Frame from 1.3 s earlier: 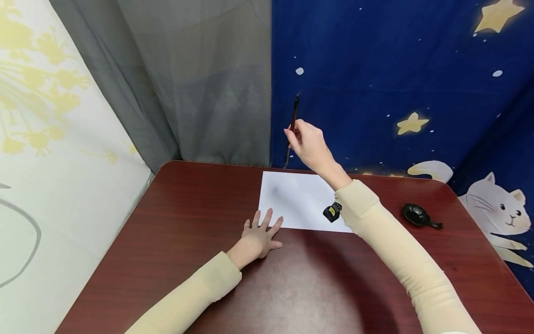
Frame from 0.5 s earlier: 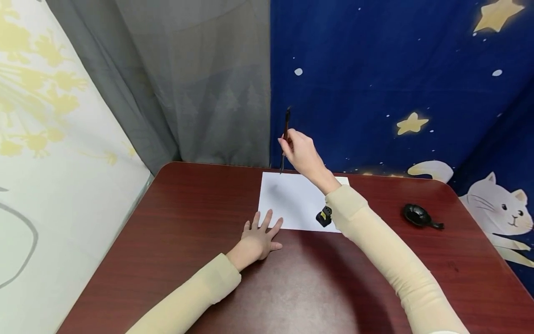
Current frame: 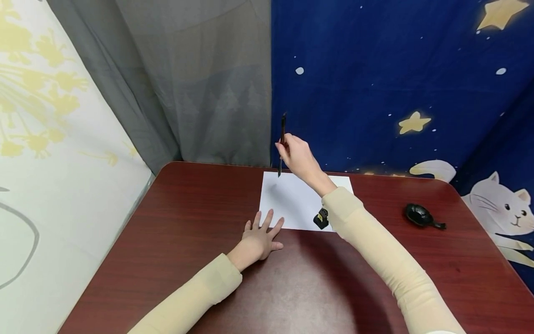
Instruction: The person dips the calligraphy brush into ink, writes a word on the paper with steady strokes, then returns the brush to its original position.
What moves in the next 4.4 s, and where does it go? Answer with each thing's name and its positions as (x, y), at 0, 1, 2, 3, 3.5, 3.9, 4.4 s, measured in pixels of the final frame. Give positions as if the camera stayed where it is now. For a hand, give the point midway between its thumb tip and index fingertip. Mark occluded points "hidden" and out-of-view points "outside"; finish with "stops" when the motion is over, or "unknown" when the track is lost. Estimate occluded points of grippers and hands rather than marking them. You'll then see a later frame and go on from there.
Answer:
dark calligraphy brush: (282, 143) (277, 147) (276, 150) stops

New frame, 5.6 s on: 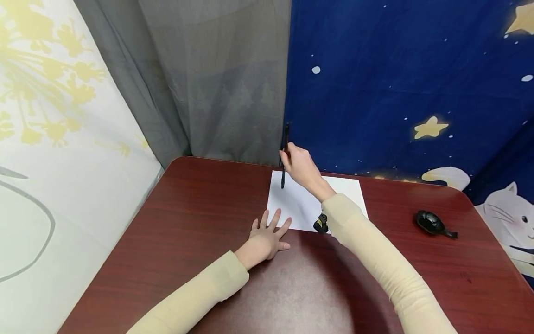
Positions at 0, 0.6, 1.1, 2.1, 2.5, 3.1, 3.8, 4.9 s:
dark calligraphy brush: (285, 153) (285, 155) (286, 154) (285, 158) (284, 159) (283, 159) (292, 142) (300, 126)
right hand: (278, 155) (279, 156) (279, 157) (278, 158) (277, 159) (277, 158) (283, 142) (290, 129)

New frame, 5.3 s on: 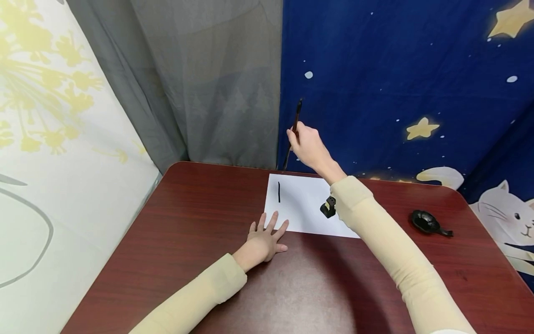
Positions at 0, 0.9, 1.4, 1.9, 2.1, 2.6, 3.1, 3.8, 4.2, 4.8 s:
dark calligraphy brush: (293, 132) (292, 143) (291, 147) (290, 150) (290, 151) stops
right hand: (283, 134) (282, 144) (281, 148) (280, 151) (280, 152) (279, 154) stops

